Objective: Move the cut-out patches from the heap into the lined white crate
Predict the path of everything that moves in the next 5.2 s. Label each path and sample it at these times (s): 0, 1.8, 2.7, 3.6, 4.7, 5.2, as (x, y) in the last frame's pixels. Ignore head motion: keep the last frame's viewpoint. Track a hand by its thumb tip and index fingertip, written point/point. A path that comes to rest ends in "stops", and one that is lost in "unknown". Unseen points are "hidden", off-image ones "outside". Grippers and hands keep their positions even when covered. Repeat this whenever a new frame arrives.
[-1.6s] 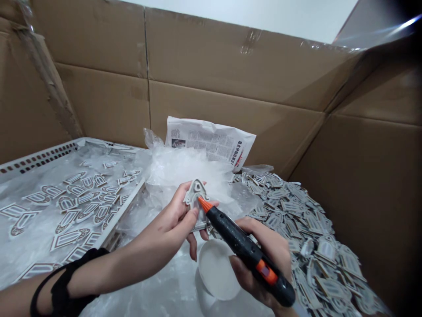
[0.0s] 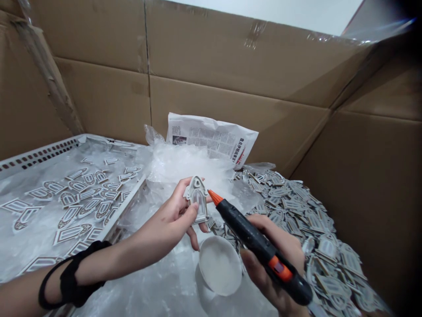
black and orange glue gun: (259, 247) (264, 246) (323, 232) (348, 229) stops
white arch-shaped patch: (196, 200) (198, 204) (199, 218) stops
left hand: (207, 200)/(204, 184) (210, 204)/(208, 186) (211, 212)/(216, 203) (210, 210)/(209, 217) stops
right hand: (235, 241)/(239, 237) (240, 240)/(244, 239) (312, 223)/(283, 222) (348, 226)/(318, 224) (344, 225)/(317, 220) (341, 226)/(324, 221)

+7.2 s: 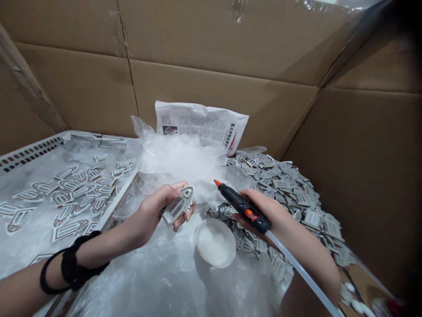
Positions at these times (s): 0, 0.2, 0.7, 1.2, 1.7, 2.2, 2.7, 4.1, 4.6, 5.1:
black and orange glue gun: (243, 207) (243, 207) (244, 207) (245, 208) (244, 208) (242, 209) (241, 209) (268, 207) stops
white arch-shaped patch: (179, 205) (179, 206) (180, 205) (179, 204) (179, 205) (182, 199) stops
left hand: (185, 192)/(186, 211) (187, 196)/(188, 212) (190, 196)/(190, 210) (186, 196)/(189, 210) (188, 197)/(188, 209) (186, 182)/(200, 192) (197, 186)/(204, 196) (190, 183)/(199, 182) (181, 176)/(196, 170) (190, 183)/(198, 174)
right hand: (235, 213)/(235, 208) (236, 213)/(234, 208) (236, 214)/(233, 207) (236, 215)/(231, 208) (236, 216)/(230, 207) (235, 215)/(231, 212) (233, 216)/(231, 215) (253, 207)/(249, 200) (252, 209)/(249, 202) (251, 210)/(247, 202)

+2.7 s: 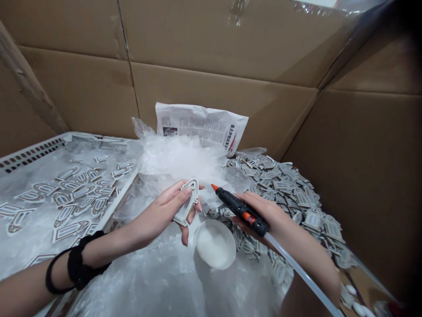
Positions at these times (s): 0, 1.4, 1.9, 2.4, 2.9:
black and orange glue gun: (241, 210) (267, 208) (267, 209) (265, 209) (262, 208)
white arch-shaped patch: (187, 202) (181, 202) (180, 202) (183, 201) (83, 175)
left hand: (197, 187)/(204, 197) (190, 184)/(199, 183) (181, 177)/(196, 171) (190, 184)/(198, 176) (111, 174)/(123, 158)
right hand: (233, 217)/(230, 216) (253, 208)/(248, 201) (251, 210)/(248, 203) (250, 211)/(246, 203) (246, 210)/(242, 201)

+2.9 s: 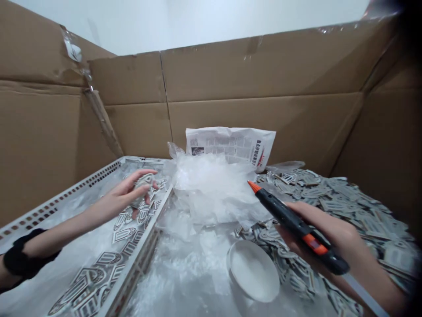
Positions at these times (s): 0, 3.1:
black and orange glue gun: (297, 227) (246, 264)
right hand: (279, 229)/(274, 219) (304, 315)/outside

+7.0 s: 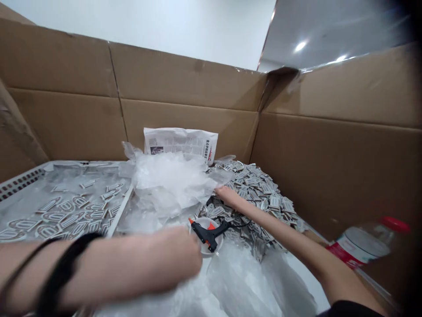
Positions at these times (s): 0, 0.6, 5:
left hand: (185, 243)/(186, 249) (202, 210)/(206, 212) outside

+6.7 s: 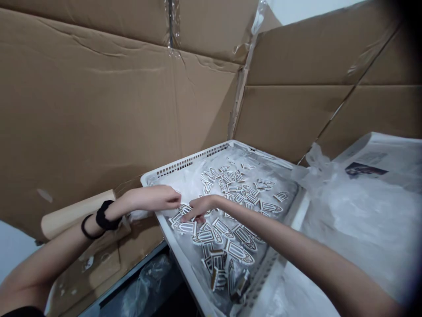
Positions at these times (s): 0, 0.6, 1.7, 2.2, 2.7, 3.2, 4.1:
bunch of white arch-shaped patches: (187, 219) (187, 212) (186, 187) (183, 187) (187, 184) (185, 191) (191, 195)
left hand: (178, 204)/(174, 210) (183, 210)/(173, 208) (182, 190)/(177, 194) unknown
right hand: (178, 227)/(194, 222) (190, 208)/(199, 213) (195, 179)/(190, 187) (189, 186)/(185, 190) (195, 187)/(198, 190) (188, 206)/(188, 197) (187, 213)/(183, 206)

